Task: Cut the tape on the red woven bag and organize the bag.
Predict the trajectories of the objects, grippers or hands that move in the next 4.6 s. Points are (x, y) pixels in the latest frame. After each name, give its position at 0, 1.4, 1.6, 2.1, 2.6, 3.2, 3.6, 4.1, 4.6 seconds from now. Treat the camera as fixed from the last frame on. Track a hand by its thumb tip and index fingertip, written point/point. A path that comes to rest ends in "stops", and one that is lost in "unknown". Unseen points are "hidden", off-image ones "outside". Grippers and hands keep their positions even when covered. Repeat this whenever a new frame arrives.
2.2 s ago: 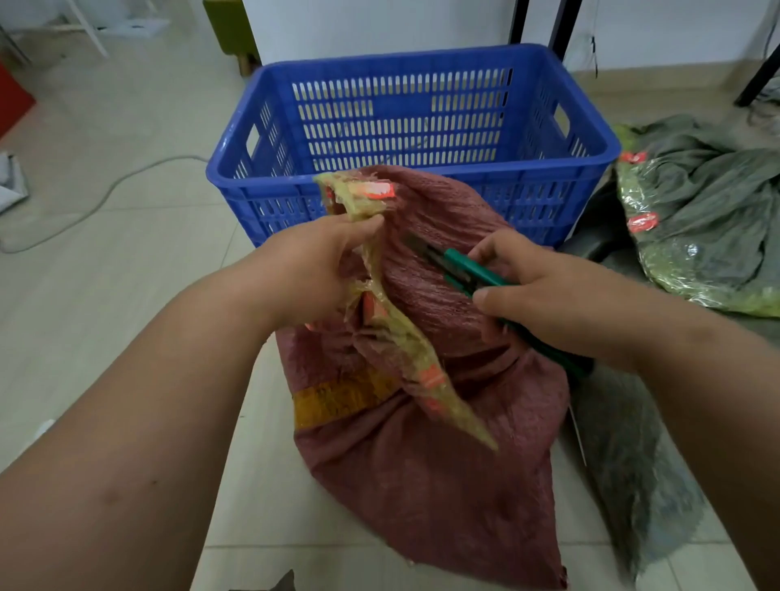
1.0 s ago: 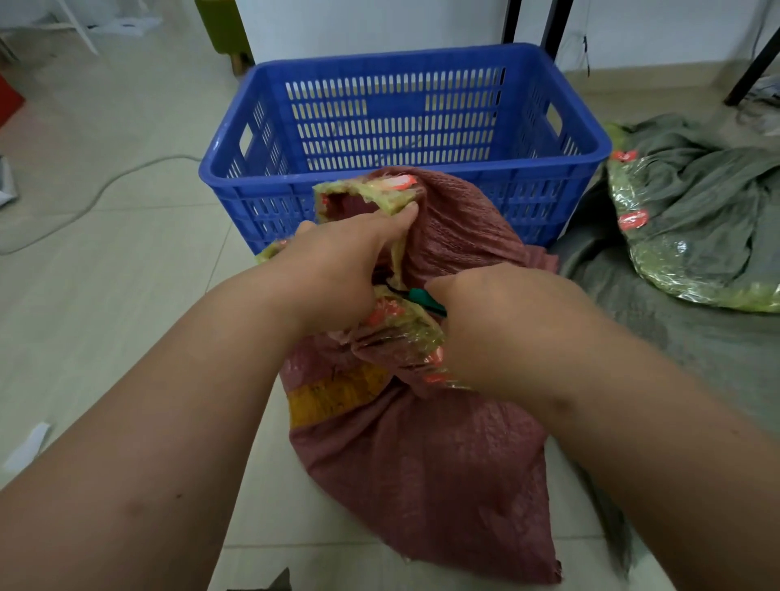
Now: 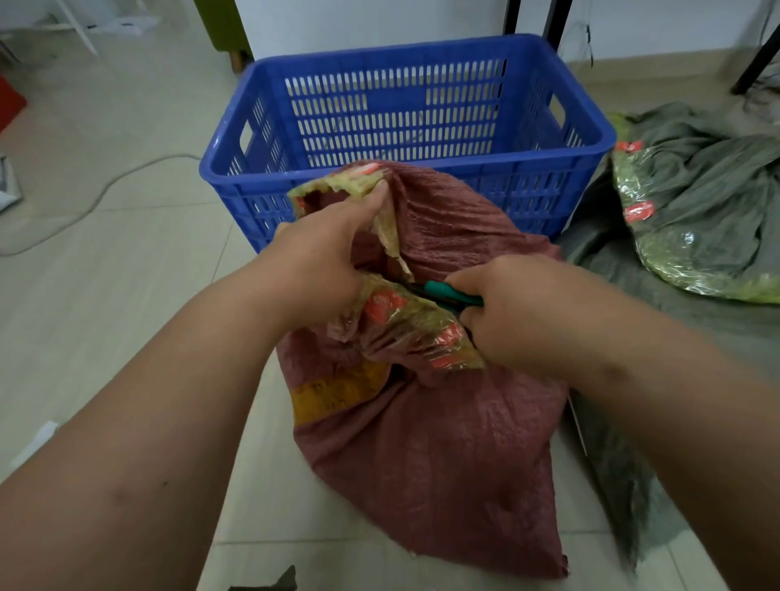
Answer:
red woven bag: (424, 378) (421, 377) (420, 378) (420, 379) (423, 382) (427, 396) (436, 401) (438, 398) (431, 392)
green and black utility knife: (453, 294) (449, 289) (455, 298) (504, 296) (562, 254) (485, 246) (507, 221) (512, 214) (508, 232)
left hand: (374, 276)/(387, 171) (352, 268)/(360, 150) (353, 269)/(358, 150) (340, 274)/(358, 161) (347, 269)/(389, 170) (359, 241)/(372, 168) (450, 259)/(470, 246) (462, 280)/(471, 233) (391, 244)/(395, 238)
right hand: (461, 310)/(429, 290) (460, 308)/(430, 293) (469, 311)/(433, 298) (502, 315)/(469, 299) (538, 313)/(519, 295) (442, 284)/(459, 272) (459, 258)/(466, 242) (465, 244)/(480, 239) (489, 239)/(497, 230)

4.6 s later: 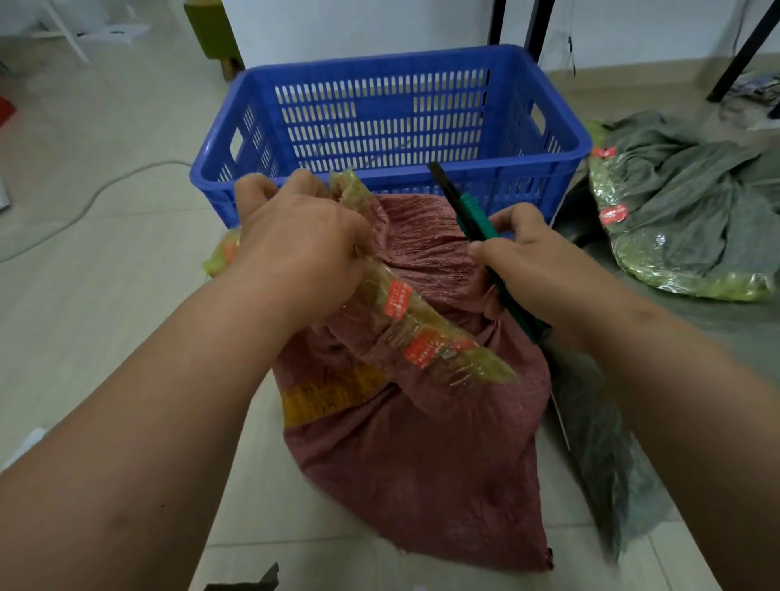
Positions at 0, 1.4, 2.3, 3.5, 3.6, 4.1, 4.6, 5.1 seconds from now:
green and black utility knife: (485, 234) (444, 295) (451, 311) (472, 293) (469, 282) (468, 317) (486, 316) (516, 295)
left hand: (375, 246)/(379, 241) (393, 303)/(408, 272) (388, 300)/(415, 238) (350, 298)/(362, 210) (352, 299)/(362, 212) (371, 307)/(390, 213) (342, 302)/(364, 213) (334, 295)/(363, 208)
right hand: (467, 241)/(475, 232) (443, 302)/(439, 295) (461, 316)/(463, 314) (470, 298)/(474, 301) (474, 287)/(474, 293) (476, 321)/(466, 317) (497, 320)/(498, 325) (534, 346)/(531, 346)

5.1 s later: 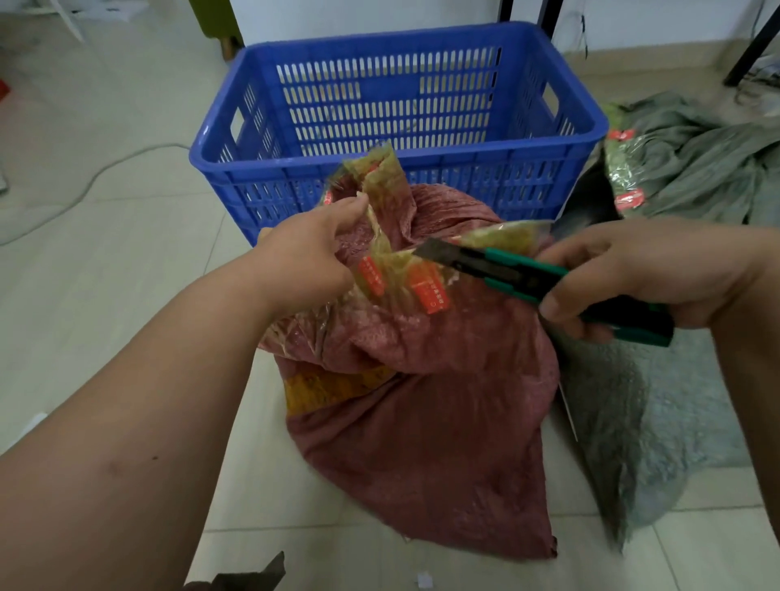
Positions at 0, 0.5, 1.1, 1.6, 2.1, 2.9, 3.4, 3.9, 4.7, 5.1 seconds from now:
green and black utility knife: (536, 280) (476, 258) (463, 246) (478, 233) (482, 212) (491, 275) (466, 275) (475, 291) (469, 294) (510, 319)
left hand: (340, 280)/(371, 189) (389, 288)/(423, 195) (409, 254)/(411, 220) (379, 270)/(416, 257) (436, 276)/(425, 267) (398, 303)/(418, 256) (402, 289)/(424, 255) (392, 298)/(408, 258) (410, 302)/(426, 225) (401, 301)/(396, 226)
right hand: (555, 334)/(550, 333) (434, 296)/(453, 288) (407, 270)/(422, 275) (441, 273)/(452, 259) (439, 247)/(461, 241) (482, 278)/(469, 269) (474, 287)/(469, 288) (494, 296)/(483, 301) (489, 295)/(480, 308) (528, 304)/(528, 320)

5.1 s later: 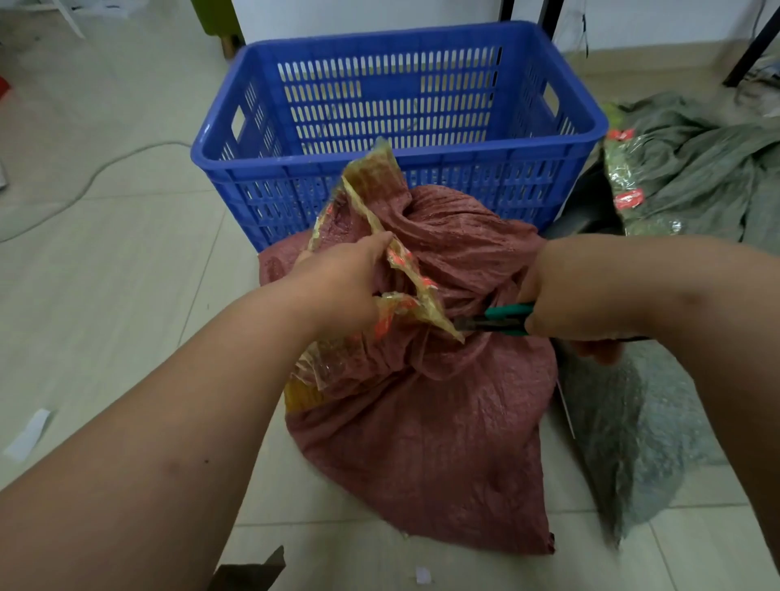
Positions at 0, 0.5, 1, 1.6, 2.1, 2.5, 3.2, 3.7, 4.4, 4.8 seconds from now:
green and black utility knife: (508, 317) (474, 283) (478, 296) (557, 315) (467, 284) (454, 285) (471, 284) (527, 289) (520, 296) (483, 299)
left hand: (401, 299)/(396, 224) (393, 297)/(403, 199) (395, 312)/(409, 207) (341, 283)/(339, 183) (369, 293)/(372, 184) (395, 289)/(382, 180) (347, 296)/(354, 189) (356, 305)/(358, 198) (350, 304)/(365, 193) (349, 300)/(364, 184)
right hand: (526, 302)/(526, 318) (486, 285)/(481, 293) (495, 303)/(483, 306) (576, 316)/(569, 322) (475, 294)/(449, 293) (465, 301)/(444, 292) (480, 293)/(437, 284) (547, 305)/(511, 292) (538, 309)/(504, 296) (495, 309)/(453, 297)

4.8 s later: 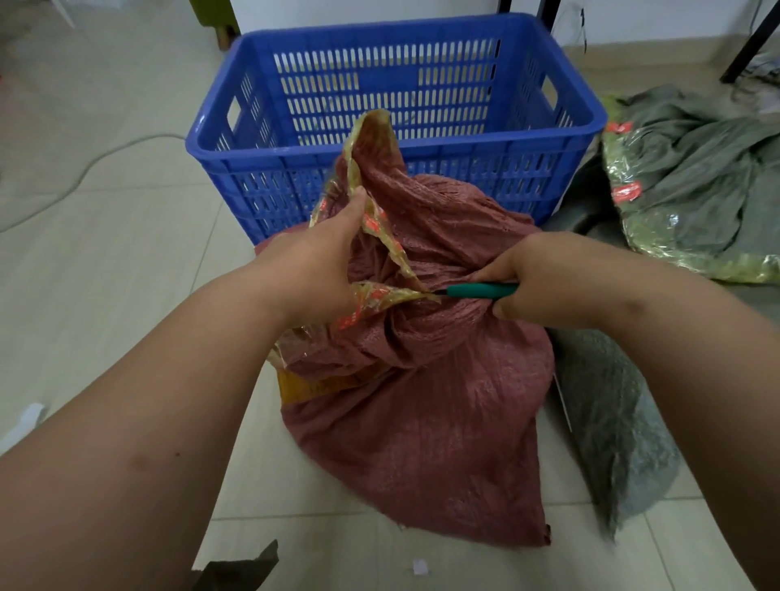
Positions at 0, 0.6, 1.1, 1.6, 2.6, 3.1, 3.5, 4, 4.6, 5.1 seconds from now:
green and black utility knife: (481, 290) (483, 277) (508, 253) (491, 216) (529, 208) (495, 236) (523, 277) (493, 269) (487, 267) (505, 216)
left hand: (347, 291)/(362, 174) (340, 288)/(352, 173) (339, 286)/(365, 165) (387, 253)/(423, 119) (418, 228)/(405, 220) (402, 247)/(388, 246) (367, 246)/(367, 255) (373, 250)/(372, 240) (383, 255)/(382, 248) (384, 254)/(377, 254)
right hand: (494, 300)/(452, 288) (485, 293)/(456, 270) (492, 281)/(497, 275) (438, 246)/(468, 232) (508, 211)/(506, 199) (479, 247)/(485, 233) (515, 289)/(523, 275) (487, 286)/(496, 272) (468, 277)/(477, 276) (463, 237)/(480, 245)

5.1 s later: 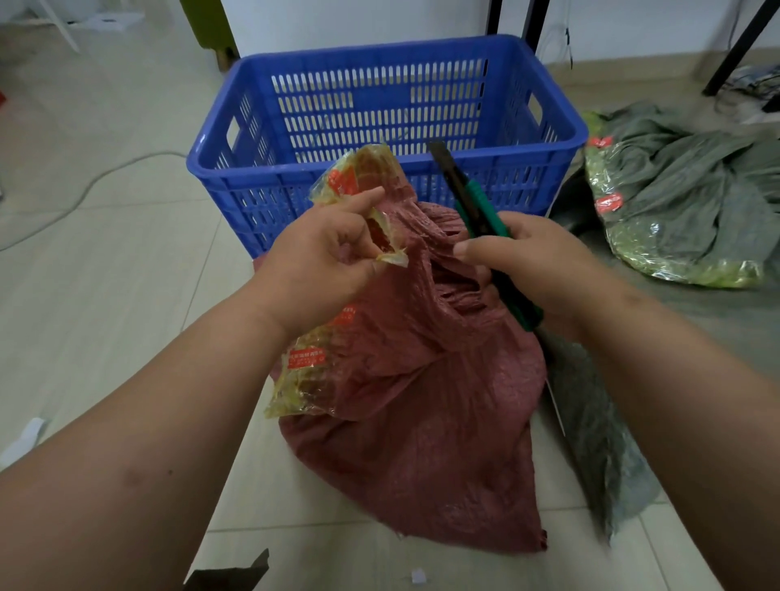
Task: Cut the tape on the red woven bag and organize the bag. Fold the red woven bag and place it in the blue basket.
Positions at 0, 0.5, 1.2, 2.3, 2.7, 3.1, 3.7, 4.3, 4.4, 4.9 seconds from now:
red woven bag: (409, 363) (416, 370) (416, 370) (419, 339) (425, 350) (422, 357) (423, 335) (340, 66) outside hidden
green and black utility knife: (487, 228) (465, 245) (482, 222) (488, 217) (515, 242) (515, 284) (481, 261) (501, 43) outside hidden
left hand: (376, 266)/(368, 265) (424, 285)/(418, 287) (426, 290)/(417, 290) (460, 311)/(391, 201) (412, 268)/(408, 257) (437, 279)/(417, 279) (428, 249)/(400, 226) unknown
right hand: (448, 248)/(466, 255) (432, 264)/(434, 271) (433, 228)/(440, 240) (438, 250)/(446, 239) (472, 230)/(473, 243) (478, 302)/(492, 272) (440, 286)/(467, 238) (429, 16)/(424, 7) outside unknown

